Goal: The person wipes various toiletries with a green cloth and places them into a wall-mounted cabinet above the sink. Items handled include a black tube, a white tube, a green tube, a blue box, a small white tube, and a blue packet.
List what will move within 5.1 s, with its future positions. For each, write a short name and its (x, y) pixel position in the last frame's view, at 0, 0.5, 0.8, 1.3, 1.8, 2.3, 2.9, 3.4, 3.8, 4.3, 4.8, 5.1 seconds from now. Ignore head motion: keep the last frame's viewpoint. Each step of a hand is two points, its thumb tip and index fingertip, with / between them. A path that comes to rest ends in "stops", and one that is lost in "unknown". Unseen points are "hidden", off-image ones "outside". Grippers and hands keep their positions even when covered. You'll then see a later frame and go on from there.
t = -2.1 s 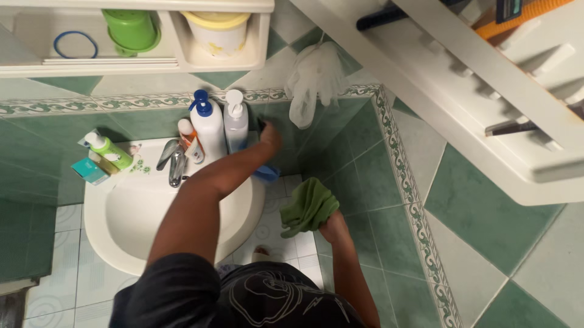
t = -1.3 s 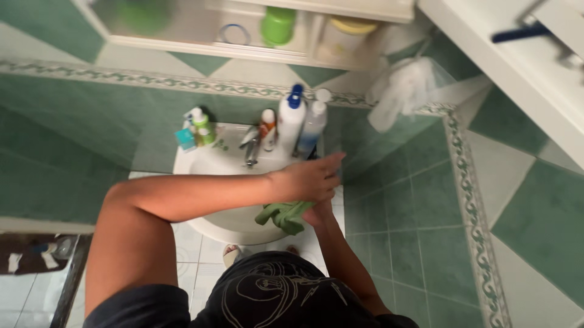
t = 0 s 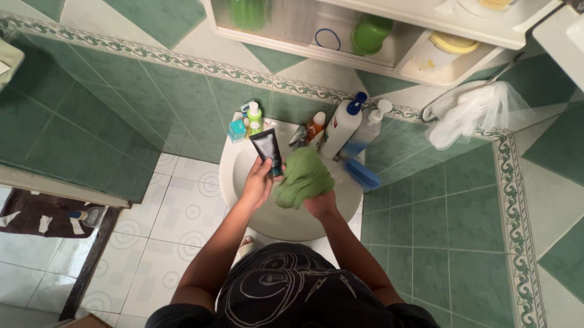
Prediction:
green cloth: (303, 178) (313, 164) (314, 168) (314, 172) (315, 176) (310, 196) (323, 167) (379, 81) (383, 9) (401, 15) (426, 24) (422, 21)
black tube: (268, 151) (294, 175) (297, 175) (297, 170) (297, 165) (290, 142) (331, 102) outside outside outside outside outside
left hand: (270, 161)/(275, 155) (295, 183)/(298, 177) (299, 188)/(296, 175) (298, 183)/(296, 170) (294, 174)/(296, 163) (288, 150)/(291, 131) (328, 115)/(333, 90) outside outside outside outside outside
right hand: (304, 181)/(303, 165) (303, 164)/(306, 154) (302, 165)/(303, 153) (308, 169)/(309, 156) (307, 170)/(310, 156) (324, 192)/(315, 188) (333, 130)/(336, 107) outside outside outside outside outside

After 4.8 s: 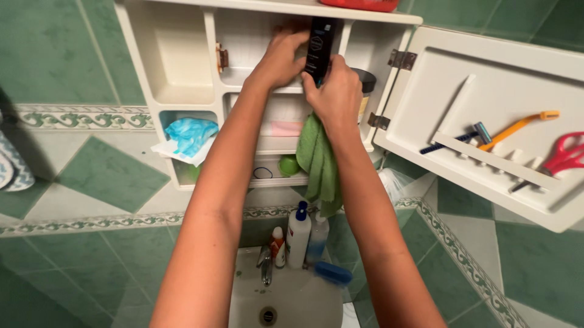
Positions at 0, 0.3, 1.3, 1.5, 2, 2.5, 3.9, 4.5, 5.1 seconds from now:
green cloth: (318, 162) (316, 160) (318, 165) (327, 180) (335, 215) (331, 246) (311, 286) (312, 323) (322, 311)
left hand: (310, 60)/(314, 34) (303, 58)/(307, 38) (279, 65)/(276, 42) (279, 65)/(278, 46) (314, 69)/(302, 37) (326, 55)/(308, 43) (315, 92)/(305, 70) (306, 314)/(306, 303) (290, 277)/(285, 270)
right hand: (306, 75)/(326, 65) (306, 75)/(325, 64) (312, 88)/(336, 53) (325, 109)/(347, 74) (324, 146)/(341, 110) (308, 190)/(313, 157) (308, 257)/(297, 237) (320, 299)/(311, 296) (318, 299)/(307, 298)

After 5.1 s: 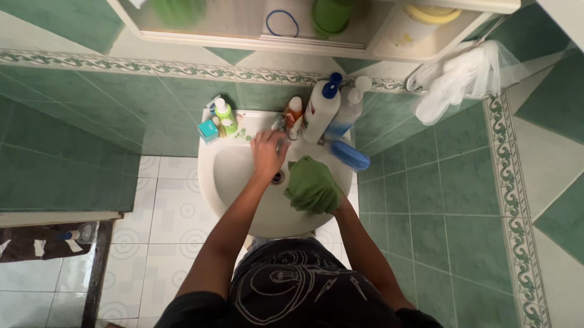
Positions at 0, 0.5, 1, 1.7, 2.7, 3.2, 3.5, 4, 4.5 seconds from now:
green cloth: (313, 186) (334, 179) (312, 164) (231, 228) (176, 302) (186, 297) (173, 314) (179, 307) (186, 289)
white tube: (296, 128) (304, 124) (317, 161) outside outside outside outside outside outside
left hand: (288, 145)/(284, 137) (295, 126)/(295, 121) (307, 162)/(303, 156) (213, 268)/(202, 249) outside outside outside/(128, 323) outside/(117, 317) (163, 325)/(150, 295)
right hand: (312, 175)/(300, 171) (346, 163)/(330, 157) (305, 171)/(305, 156) (229, 224)/(217, 217) (166, 293)/(161, 285) (169, 289)/(163, 281) (163, 322)/(155, 306) (163, 317)/(161, 296) (172, 299)/(168, 276)

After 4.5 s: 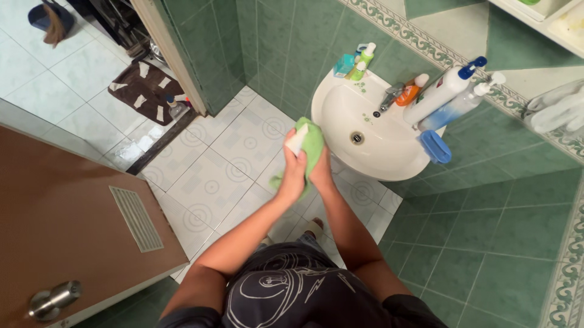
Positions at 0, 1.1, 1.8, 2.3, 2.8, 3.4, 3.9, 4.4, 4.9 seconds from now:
green cloth: (310, 148) (419, 117) (384, 83) (396, 81) (419, 97) (515, 59) (500, 78) (514, 76) (491, 108)
white tube: (297, 141) (415, 124) (386, 72) (400, 66) (432, 55) outside outside hidden hidden
left hand: (300, 149)/(293, 131) (411, 143)/(412, 108) (376, 97)/(390, 56) (386, 91)/(401, 52) (427, 75)/(432, 44) outside outside unknown
right hand: (298, 147)/(305, 130) (413, 108)/(419, 96) (377, 82)/(390, 67) (395, 73)/(402, 61) (429, 76)/(430, 65) (542, 57)/(549, 45) (541, 67)/(554, 52) (540, 66)/(549, 53) (515, 101)/(521, 92)

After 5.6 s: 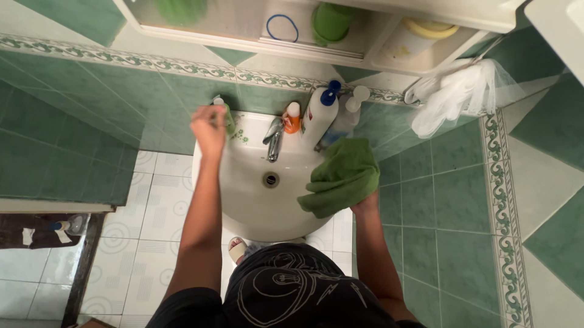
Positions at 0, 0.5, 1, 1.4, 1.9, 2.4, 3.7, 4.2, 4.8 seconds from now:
green cloth: (342, 178) (361, 183) (390, 187) (371, 198) (354, 205) (304, 185) (258, 203) (277, 182) (288, 154)
lime green bottle with white cap: (226, 119) (226, 119) (226, 119) (226, 119) (229, 119) (230, 132) (234, 178) (234, 167) (274, 172)
left hand: (223, 111)/(223, 110) (287, 113)/(288, 102) (257, 122)/(258, 119) (218, 113)/(209, 98) (227, 113)/(220, 101) (224, 124)/(220, 116) (222, 162)/(225, 163) (235, 153)/(221, 136) (281, 187)/(267, 161)
right hand: (368, 173)/(356, 159) (386, 180)/(374, 169) (420, 187)/(406, 171) (395, 194)/(382, 179) (372, 201)/(363, 185) (311, 190)/(313, 169) (266, 174)/(256, 156) (280, 155)/(263, 140) (289, 168)/(286, 152)

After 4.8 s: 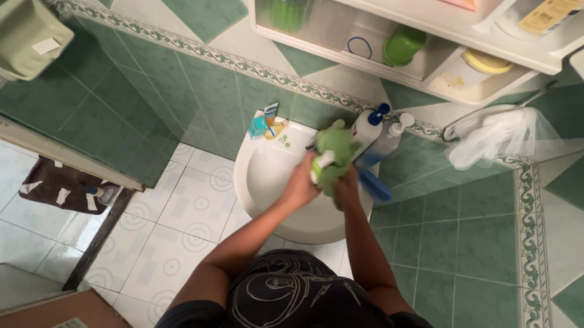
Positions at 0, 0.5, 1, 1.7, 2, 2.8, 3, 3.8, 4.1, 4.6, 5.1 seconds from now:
green cloth: (336, 155) (329, 177) (321, 173) (315, 178) (319, 188) (313, 179) (320, 182) (327, 180) (306, 169) (298, 211) (301, 187)
lime green bottle with white cap: (320, 168) (316, 189) (313, 172) (314, 169) (308, 185) (307, 170) (310, 172) (308, 179) (293, 168) (280, 160) (281, 156)
left hand: (325, 181)/(319, 155) (320, 197)/(332, 176) (306, 154)/(308, 136) (306, 160)/(310, 148) (309, 163)/(318, 154) (315, 175)/(300, 147) (317, 181)/(305, 154) (320, 192)/(309, 166) (285, 153)/(292, 136) (257, 144)/(283, 143) (259, 139)/(283, 131)
right hand: (334, 168)/(335, 153) (344, 155)/(336, 147) (321, 166)/(323, 148) (324, 166)/(319, 157) (332, 178)/(325, 157) (321, 164)/(320, 155) (318, 158)/(321, 159) (324, 163)/(320, 159) (300, 180)/(304, 157) (293, 184)/(296, 167) (299, 184)/(305, 170)

